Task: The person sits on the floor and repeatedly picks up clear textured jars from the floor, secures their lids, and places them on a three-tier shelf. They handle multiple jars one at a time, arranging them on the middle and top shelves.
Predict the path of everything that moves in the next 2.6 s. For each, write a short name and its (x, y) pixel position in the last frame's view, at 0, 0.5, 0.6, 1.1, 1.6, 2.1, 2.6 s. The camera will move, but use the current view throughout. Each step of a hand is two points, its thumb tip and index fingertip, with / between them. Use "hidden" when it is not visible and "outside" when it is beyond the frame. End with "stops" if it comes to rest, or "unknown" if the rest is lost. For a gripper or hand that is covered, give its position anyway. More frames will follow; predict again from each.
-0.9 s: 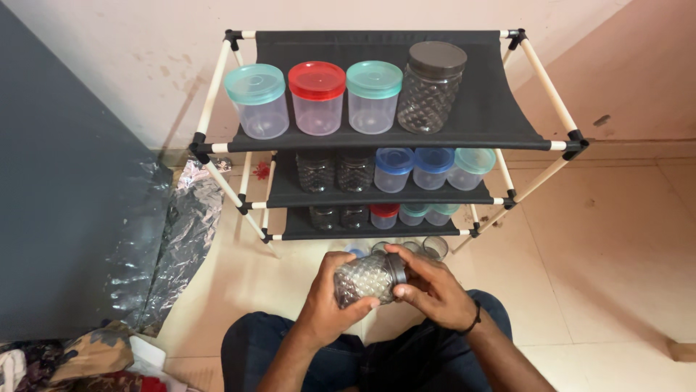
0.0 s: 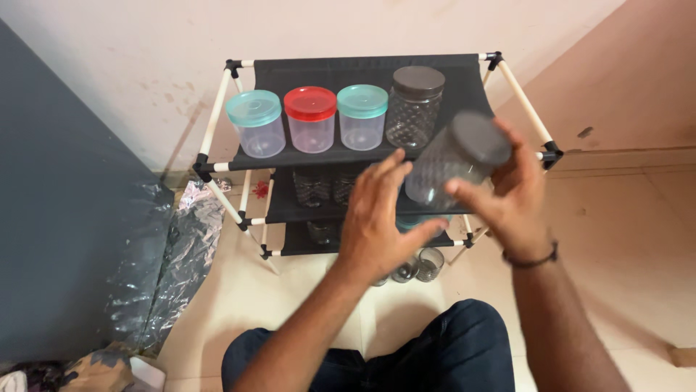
smoky textured jar with dark lid: (457, 161) (469, 108) stops
left hand: (439, 224)/(405, 164) (421, 181)/(409, 124) (422, 183)/(408, 129) (413, 200)/(403, 153) (362, 244)/(347, 215) (338, 292)/(328, 280) (330, 315)/(319, 306)
right hand: (448, 187)/(488, 121) (461, 122)/(501, 68) (459, 122)/(498, 68) (465, 125)/(519, 67) (436, 215)/(452, 184) (357, 301)/(353, 283) (364, 314)/(354, 306)

